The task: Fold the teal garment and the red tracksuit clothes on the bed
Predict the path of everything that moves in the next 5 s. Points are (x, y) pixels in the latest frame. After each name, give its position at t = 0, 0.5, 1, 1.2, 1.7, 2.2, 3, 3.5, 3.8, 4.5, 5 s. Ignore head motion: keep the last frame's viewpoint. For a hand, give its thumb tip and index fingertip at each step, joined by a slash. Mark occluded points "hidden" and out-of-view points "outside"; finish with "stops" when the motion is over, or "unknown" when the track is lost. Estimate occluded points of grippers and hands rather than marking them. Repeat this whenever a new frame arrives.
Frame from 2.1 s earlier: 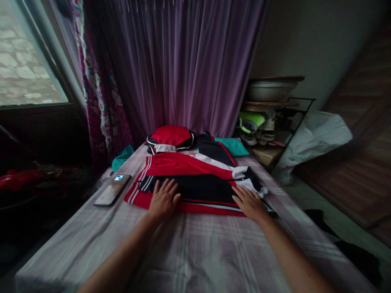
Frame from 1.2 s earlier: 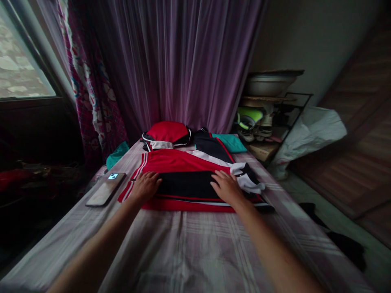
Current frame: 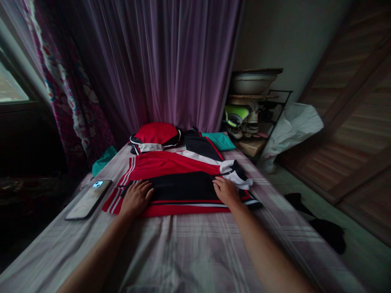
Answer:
left hand: (153, 189)/(152, 185) (166, 184)/(165, 177) (168, 190)/(167, 178) (168, 190)/(167, 178) (169, 189)/(168, 178) (170, 189)/(168, 178) (170, 187)/(168, 178) (136, 182)/(135, 179) (132, 188)/(128, 191) (127, 188)/(125, 184) (139, 186)/(139, 179)
right hand: (215, 183)/(211, 181) (213, 154)/(219, 148) (219, 151)/(220, 148) (205, 148)/(203, 145) (187, 148)/(188, 149) (179, 160)/(179, 156) (187, 185)/(184, 177) (193, 186)/(191, 181) (199, 187)/(197, 183) stops

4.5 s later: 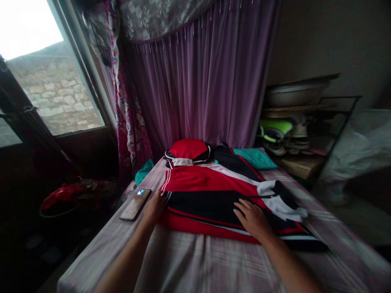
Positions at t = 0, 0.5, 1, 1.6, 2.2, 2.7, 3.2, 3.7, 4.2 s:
left hand: (165, 198)/(163, 194) (175, 197)/(175, 190) (182, 203)/(179, 194) stops
right hand: (236, 210)/(234, 204) (236, 210)/(233, 204) (226, 201)/(222, 195) (220, 204)/(221, 196) (244, 208)/(243, 199) (245, 208)/(243, 200) (245, 209)/(244, 200) (245, 209)/(244, 200) (247, 211)/(247, 202)

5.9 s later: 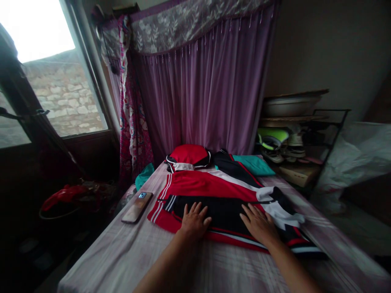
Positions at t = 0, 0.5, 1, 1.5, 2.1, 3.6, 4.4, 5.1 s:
left hand: (211, 216)/(209, 206) (196, 215)/(194, 204) (196, 215)/(194, 204) (191, 213)/(191, 203) (170, 208)/(171, 198) (176, 216)/(177, 209) (177, 216)/(178, 205) (177, 216)/(178, 206)
right hand: (243, 215)/(243, 205) (239, 211)/(238, 203) (236, 220)/(234, 209) (247, 220)/(246, 209) (249, 220)/(246, 210) (278, 227)/(275, 223) (256, 227)/(251, 217) (263, 227)/(258, 217)

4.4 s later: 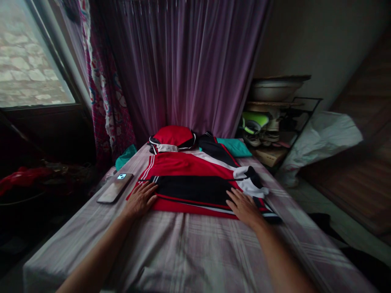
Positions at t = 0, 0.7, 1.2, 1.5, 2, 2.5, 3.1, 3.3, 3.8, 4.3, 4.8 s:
right hand: (228, 201)/(226, 192) (234, 200)/(231, 193) (234, 200)/(231, 193) (234, 200)/(231, 193) (234, 200)/(232, 194) (234, 200)/(231, 194) (234, 200)/(231, 194) (234, 200)/(231, 194) (235, 195)/(230, 189) (208, 188)/(203, 178) (192, 188)/(191, 177)

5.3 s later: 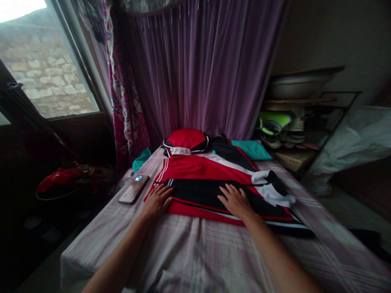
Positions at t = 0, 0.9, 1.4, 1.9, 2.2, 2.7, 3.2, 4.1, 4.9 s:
right hand: (220, 196)/(220, 188) (245, 198)/(243, 190) (245, 198)/(244, 190) (245, 198)/(244, 191) (245, 198)/(244, 191) (245, 198)/(244, 191) (246, 198)/(244, 191) (228, 162)/(225, 163) (216, 154)/(217, 156)

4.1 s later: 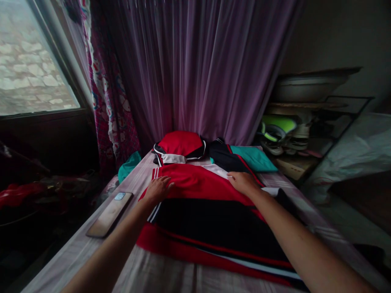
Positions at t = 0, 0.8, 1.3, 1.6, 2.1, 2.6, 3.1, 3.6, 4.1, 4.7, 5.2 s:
red, black and white track jacket: (211, 200) (207, 202) (206, 202) (206, 202) (206, 202) (206, 202) (206, 202) (209, 201) (212, 198) (217, 208) (221, 212)
left hand: (174, 183)/(173, 179) (178, 183)/(173, 174) (179, 183)/(174, 174) (179, 182)/(173, 174) (179, 182)/(173, 173) (179, 182)/(173, 173) (178, 183)/(173, 174) (168, 167)/(167, 163) (161, 170)/(163, 173) unknown
right hand: (229, 177)/(226, 176) (214, 163)/(215, 165) (215, 179)/(213, 174) (217, 181)/(216, 174) (222, 185)/(221, 178) (222, 185)/(221, 178) (221, 184)/(220, 178) (243, 162)/(246, 160) (253, 163)/(250, 164) (256, 183)/(258, 187) (261, 199)/(258, 201)

